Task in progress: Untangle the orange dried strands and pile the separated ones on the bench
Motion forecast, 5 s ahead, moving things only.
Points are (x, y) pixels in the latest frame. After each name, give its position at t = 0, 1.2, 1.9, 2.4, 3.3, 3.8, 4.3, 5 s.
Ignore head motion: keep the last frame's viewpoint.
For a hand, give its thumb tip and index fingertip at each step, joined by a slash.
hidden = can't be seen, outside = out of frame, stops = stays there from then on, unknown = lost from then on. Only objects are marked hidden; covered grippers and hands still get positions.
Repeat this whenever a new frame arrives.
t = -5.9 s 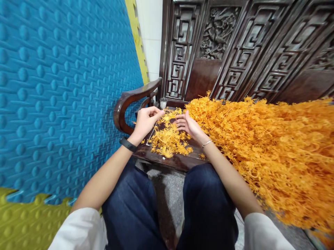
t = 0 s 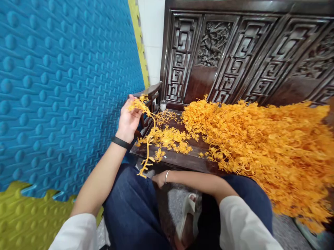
long orange branching strand with florets: (149, 131) (135, 128) (138, 126) (140, 127) (140, 130) (141, 131) (140, 125) (137, 126)
small heap of orange florets: (171, 140) (171, 140) (171, 140) (170, 138) (163, 135) stops
left hand: (131, 97)/(132, 97) (123, 95)/(127, 90) (125, 93)/(130, 94) (128, 92)/(131, 96) (129, 95)/(131, 96) (126, 95)/(131, 97) (126, 89)/(132, 96) (125, 93)/(130, 100)

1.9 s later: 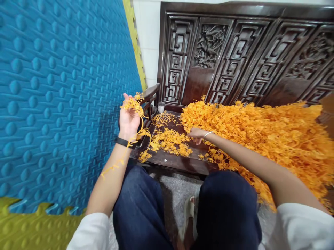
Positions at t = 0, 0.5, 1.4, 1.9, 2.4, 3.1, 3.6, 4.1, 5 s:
long orange branching strand with florets: (137, 131) (139, 131) (139, 134) (140, 136) (139, 130) (136, 131) (134, 130) (139, 133) (144, 129)
tangle of bare orange stems: (164, 120) (164, 120) (164, 120) (164, 120) (164, 120) (164, 120) (164, 107) (171, 98) (177, 88)
small heap of orange florets: (171, 141) (169, 141) (162, 138) stops
left hand: (122, 96)/(127, 98) (126, 96)/(129, 100) (126, 98)/(129, 100) (124, 98)/(129, 101) (124, 93)/(130, 100) (123, 97)/(128, 104) (122, 99)/(127, 106) (122, 99)/(127, 109) (124, 95)/(130, 106)
right hand: (184, 138)/(189, 139) (171, 144)/(181, 145) (176, 139)/(178, 139) (159, 124)/(157, 122) (164, 119)/(165, 116) (163, 119)/(169, 107) (171, 109)/(170, 107) (178, 100)/(178, 99) (182, 96)/(183, 93)

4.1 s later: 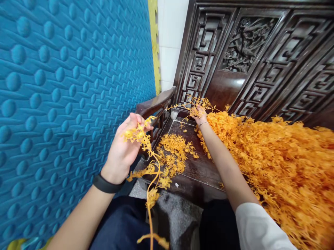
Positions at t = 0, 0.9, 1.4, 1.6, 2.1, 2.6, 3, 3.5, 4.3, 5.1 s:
long orange branching strand with florets: (153, 163) (160, 154) (160, 155) (161, 156) (161, 159) (162, 157) stops
tangle of bare orange stems: (195, 108) (208, 98) (240, 122) (236, 170) (226, 182) (224, 156) (220, 152) (219, 151) (219, 153) (217, 153)
left hand: (134, 109)/(140, 124) (138, 104)/(143, 120) (135, 107)/(143, 118) (139, 109)/(146, 119) (145, 113)/(149, 123) (144, 112)/(148, 123) stops
right hand: (197, 107)/(197, 107) (205, 104)/(206, 101) (218, 118)/(218, 114) (222, 143)/(223, 137) (219, 152)/(218, 147) (227, 138)/(228, 135) (224, 136)/(225, 134) (223, 137)/(224, 135) stops

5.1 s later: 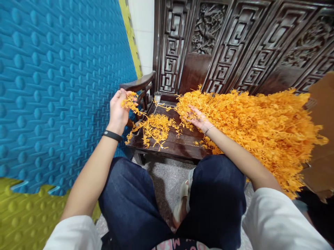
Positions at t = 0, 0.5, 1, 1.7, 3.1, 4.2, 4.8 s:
long orange branching strand with florets: (142, 119) (142, 120) (142, 119) (142, 119) (148, 136) (152, 131) (152, 131)
tangle of bare orange stems: (182, 113) (182, 113) (181, 113) (181, 114) (164, 105) (157, 104) (159, 105)
left hand: (122, 86)/(128, 94) (123, 86)/(128, 94) (123, 86)/(129, 94) (123, 88)/(128, 94) (173, 109)/(161, 104) (163, 106)/(164, 102) (166, 105)/(166, 100)
right hand: (190, 109)/(190, 106) (190, 108)/(190, 106) (191, 109)/(190, 107) (190, 110)/(189, 108) (169, 104)/(167, 102) (168, 111)/(165, 99) (172, 105)/(170, 102)

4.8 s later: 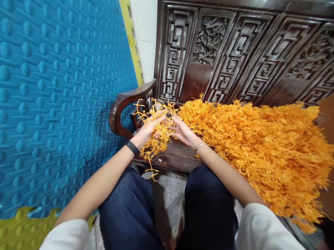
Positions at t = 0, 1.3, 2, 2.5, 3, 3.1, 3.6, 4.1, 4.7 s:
long orange branching strand with florets: (150, 144) (144, 150) (143, 144) (140, 142) (141, 142) (141, 144) (153, 149) (152, 149) (150, 152)
tangle of bare orange stems: (159, 117) (184, 115) (177, 121) (171, 115) (164, 113) stops
left hand: (166, 117)/(166, 110) (163, 120)/(163, 122) (150, 113)/(152, 117) (147, 111)/(149, 117) (155, 125)/(157, 134) (157, 131)/(157, 143) (173, 146)/(168, 155) (170, 146)/(164, 155) (168, 149)/(163, 158)
right hand: (172, 117)/(170, 113) (192, 114)/(195, 113) (185, 119)/(187, 116) (178, 112)/(179, 109) (165, 102)/(164, 104) (163, 104)/(163, 106) (165, 110)/(164, 108) (167, 115)/(170, 118) (170, 122)/(165, 120)

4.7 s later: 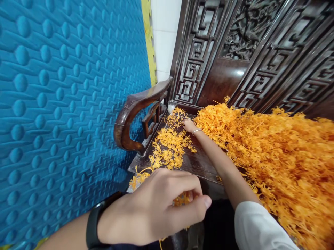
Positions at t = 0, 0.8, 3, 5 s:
long orange branching strand with florets: (175, 198) (142, 184) hidden hidden
small heap of orange florets: (171, 146) (171, 146) (170, 153) (168, 149)
left hand: (211, 203)/(198, 215) (150, 133)/(153, 145) unknown
right hand: (184, 127)/(179, 124) (177, 140)/(176, 140) (181, 155)/(179, 156) (180, 140)/(180, 138)

